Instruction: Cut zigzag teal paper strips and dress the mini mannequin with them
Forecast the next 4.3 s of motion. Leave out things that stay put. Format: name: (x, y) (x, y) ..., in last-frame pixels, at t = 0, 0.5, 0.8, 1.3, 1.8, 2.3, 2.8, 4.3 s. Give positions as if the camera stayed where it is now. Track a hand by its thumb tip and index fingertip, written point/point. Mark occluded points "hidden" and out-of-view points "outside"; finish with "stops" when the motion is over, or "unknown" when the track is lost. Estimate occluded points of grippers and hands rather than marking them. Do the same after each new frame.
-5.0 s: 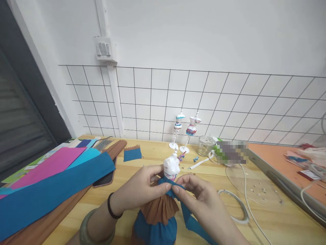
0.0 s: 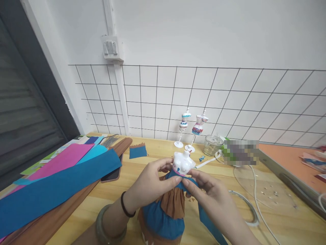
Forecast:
zigzag teal paper strip: (192, 183) (191, 182) (188, 189) (194, 191) (195, 199) stops
left hand: (180, 178)/(183, 164) (179, 175)/(178, 160) (179, 174)/(178, 159) (179, 175)/(178, 159) (181, 179)/(179, 161) (182, 181)/(180, 161) stops
right hand: (183, 180)/(178, 171) (184, 181)/(181, 184) (184, 183)/(180, 186) (184, 185)/(180, 188) (184, 181)/(183, 187) (184, 181)/(184, 187) (183, 181)/(184, 187) (183, 179)/(185, 181)

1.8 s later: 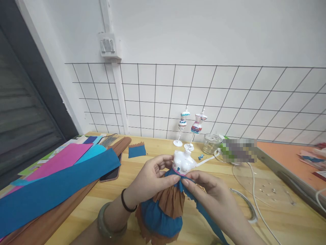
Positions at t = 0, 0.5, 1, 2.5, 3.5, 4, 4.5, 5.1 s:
mini mannequin with teal and brown paper skirt: (168, 200) (169, 201) (169, 202) (171, 201) (183, 206) (181, 204) (172, 200) (170, 198)
zigzag teal paper strip: (194, 197) (193, 198) (193, 198) (195, 199) (205, 206) (202, 207) (195, 206) (194, 203)
left hand: (179, 178)/(178, 160) (181, 179)/(179, 160) (184, 178)/(181, 162) (185, 178)/(181, 161) (180, 170)/(183, 174) (185, 186)/(186, 178) (186, 185)/(182, 170) (181, 180)/(180, 166)
right hand: (183, 180)/(182, 186) (183, 180)/(183, 186) (182, 179)/(183, 186) (182, 178)/(184, 180) (203, 184)/(188, 177) (193, 179)/(182, 171) (187, 186)/(179, 178) (183, 182)/(182, 184)

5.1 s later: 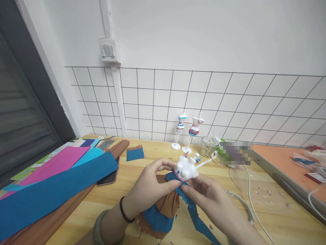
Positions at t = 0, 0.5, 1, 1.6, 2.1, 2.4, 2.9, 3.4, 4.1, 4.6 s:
mini mannequin with teal and brown paper skirt: (168, 201) (167, 200) (169, 201) (170, 200) (171, 202) (172, 202) (171, 202) (170, 202) (166, 199) (162, 198)
zigzag teal paper strip: (192, 206) (195, 203) (198, 207) (193, 187) (191, 187) (190, 187) (191, 185) (190, 185) (184, 183) (182, 196)
left hand: (179, 182)/(178, 169) (174, 174)/(170, 161) (176, 176)/(170, 161) (176, 175)/(171, 161) (176, 178)/(172, 161) (176, 179)/(173, 161) (176, 178)/(173, 162) (175, 177)/(173, 161) (174, 173)/(171, 159) (169, 170)/(166, 154)
right hand: (181, 184)/(180, 187) (182, 180)/(181, 180) (183, 185)/(185, 188) (183, 183)/(179, 184) (181, 180)/(181, 185) (182, 180)/(181, 185) (182, 180)/(180, 182) (180, 179)/(179, 182) (179, 182)/(178, 188) (177, 195)/(172, 194)

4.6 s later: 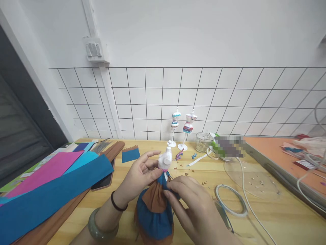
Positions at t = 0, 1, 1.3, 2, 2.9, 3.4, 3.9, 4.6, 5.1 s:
mini mannequin with teal and brown paper skirt: (157, 197) (159, 203) (157, 203) (157, 203) (158, 205) (160, 206) stops
zigzag teal paper strip: (176, 195) (184, 189) (186, 193) (183, 190) (185, 192) (184, 191) (180, 189) (185, 189) (185, 187)
left hand: (163, 169)/(160, 153) (167, 181)/(167, 159) (163, 181)/(166, 159) (163, 181)/(166, 159) (165, 185)/(166, 155) (166, 189)/(167, 156) (165, 191)/(166, 156) (165, 190)/(168, 156) (167, 190)/(171, 158)
right hand: (171, 194)/(166, 194) (173, 184)/(172, 187) (172, 187)/(170, 191) (172, 185)/(169, 189) (172, 189)/(169, 190) (172, 186)/(173, 191) (171, 186)/(170, 190) (174, 185)/(174, 187) (174, 183)/(174, 186)

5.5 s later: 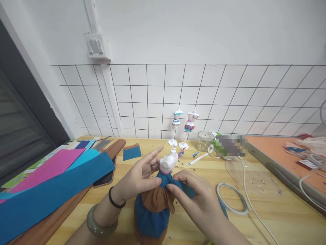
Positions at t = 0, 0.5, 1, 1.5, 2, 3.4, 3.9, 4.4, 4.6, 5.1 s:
mini mannequin with teal and brown paper skirt: (157, 199) (156, 199) (157, 200) (157, 200) (154, 194) (148, 184) (147, 183) (160, 196) (160, 197) (158, 198)
zigzag teal paper strip: (183, 188) (185, 191) (186, 190) (182, 186) (175, 179) (169, 190) (171, 191) (170, 170) (169, 170) (169, 173)
black and yellow thread snips: hidden hidden hidden hidden (210, 243) (210, 243) (210, 243) (186, 196) (190, 198) (185, 196)
left hand: (164, 180)/(166, 148) (165, 180)/(165, 150) (165, 181)/(166, 151) (167, 181)/(166, 152) (160, 172)/(156, 143) (153, 160)/(152, 140) (150, 157)/(151, 144) (158, 164)/(156, 143) (161, 166)/(158, 145) (163, 169)/(160, 146)
right hand: (172, 186)/(173, 186) (173, 187)/(170, 190) (173, 182)/(169, 186) (171, 180)/(170, 186) (172, 178)/(172, 182) (184, 218)/(179, 222) unknown

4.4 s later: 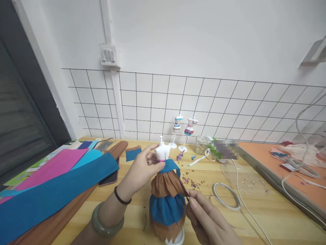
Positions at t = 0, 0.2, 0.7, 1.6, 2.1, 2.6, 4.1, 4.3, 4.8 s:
black and yellow thread snips: (186, 194) (190, 196) (186, 194) (184, 191) (182, 189) (181, 189) (180, 189) (180, 189) (197, 189)
left hand: (165, 163)/(161, 144) (167, 164)/(163, 146) (169, 167)/(165, 147) (170, 167)/(165, 148) (170, 167)/(165, 148) (171, 167)/(165, 149) (171, 169)/(167, 150) (170, 168)/(166, 149) (167, 168)/(166, 148)
right hand: (189, 196)/(183, 192) (188, 187)/(179, 191) (183, 184)/(177, 192) (181, 181)/(178, 189) (181, 183)/(179, 192) (180, 181)/(178, 191) (181, 181)/(178, 193) (181, 182)/(174, 191) (195, 190)/(190, 190)

